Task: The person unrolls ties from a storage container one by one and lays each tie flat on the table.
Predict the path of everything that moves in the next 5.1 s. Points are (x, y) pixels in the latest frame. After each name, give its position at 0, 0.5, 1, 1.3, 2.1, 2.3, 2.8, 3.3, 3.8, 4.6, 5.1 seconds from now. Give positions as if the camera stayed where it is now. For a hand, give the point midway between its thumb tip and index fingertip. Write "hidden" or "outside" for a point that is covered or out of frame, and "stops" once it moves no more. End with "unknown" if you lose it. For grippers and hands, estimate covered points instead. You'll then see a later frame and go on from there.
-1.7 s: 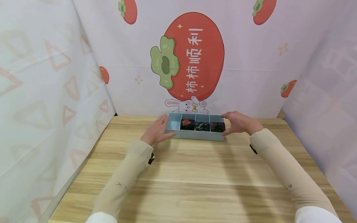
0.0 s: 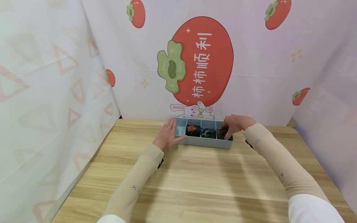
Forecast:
brown tie with blue flowers: (223, 133) (222, 132) (222, 131) (224, 131) (227, 133) (226, 141) (215, 157) (210, 162) (208, 162) (209, 164) (206, 166)
left hand: (181, 128) (181, 129) (181, 128) (182, 128) (181, 129) (181, 129) (181, 129) (181, 128) (179, 130) (202, 163) (202, 167)
right hand: (224, 137) (225, 137) (225, 134) (227, 131) (233, 133) (231, 141) (222, 156) (214, 163) (215, 166) (213, 155) (207, 161)

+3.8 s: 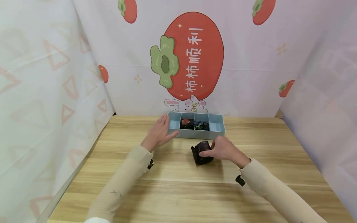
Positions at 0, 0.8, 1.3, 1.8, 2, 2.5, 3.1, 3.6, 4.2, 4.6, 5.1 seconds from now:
left hand: (173, 124) (196, 154) (197, 159) (196, 159) (195, 159) (190, 159) (189, 159) (189, 159) (184, 158) stops
right hand: (208, 156) (206, 146) (201, 152) (206, 152) (208, 152) (212, 152) (202, 150) (206, 151) (217, 151) (215, 150) (212, 151)

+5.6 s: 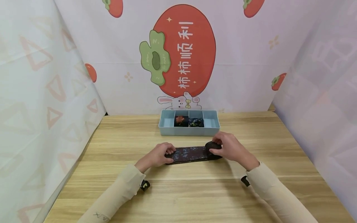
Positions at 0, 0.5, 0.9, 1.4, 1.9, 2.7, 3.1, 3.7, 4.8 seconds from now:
left hand: (174, 157) (174, 157) (174, 157) (173, 157) (167, 157) (167, 157) (165, 158) (161, 158) (160, 158)
right hand: (212, 149) (214, 149) (208, 150) (212, 150) (220, 150) (213, 151) (218, 151) (223, 150) (224, 150)

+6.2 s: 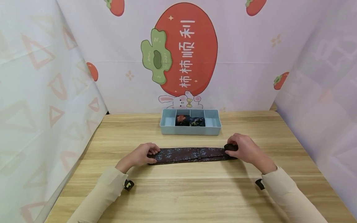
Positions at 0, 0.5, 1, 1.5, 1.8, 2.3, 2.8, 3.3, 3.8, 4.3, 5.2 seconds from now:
left hand: (157, 157) (158, 157) (157, 157) (152, 156) (148, 156) (148, 156) (145, 156) (143, 157) stops
right hand: (228, 150) (238, 149) (232, 148) (232, 148) (236, 148) (230, 148) (232, 148) (235, 147) (230, 147) (238, 148) (235, 148)

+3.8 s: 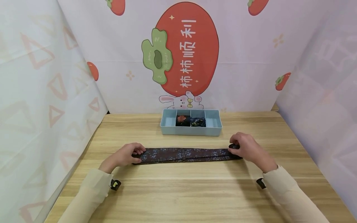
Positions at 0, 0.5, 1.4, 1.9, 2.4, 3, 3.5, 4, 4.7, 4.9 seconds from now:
left hand: (143, 157) (142, 157) (141, 157) (141, 157) (140, 157) (139, 156) (136, 156) (134, 156) stops
right hand: (231, 148) (239, 150) (236, 149) (241, 148) (248, 148) (239, 147) (244, 148) (249, 148) (245, 148) (248, 148)

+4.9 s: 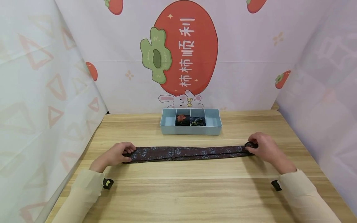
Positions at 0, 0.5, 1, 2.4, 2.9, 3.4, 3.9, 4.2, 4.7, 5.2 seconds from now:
brown tie with blue flowers: (188, 154) (190, 153) (190, 153) (190, 152) (190, 147) (190, 143) stops
left hand: (133, 157) (133, 156) (133, 157) (126, 155) (127, 150) (128, 146) (130, 142) (142, 125) (166, 111) (173, 114)
right hand: (249, 147) (258, 148) (252, 146) (266, 147) (264, 143) (262, 140) (259, 131) (239, 120) (205, 116) (199, 121)

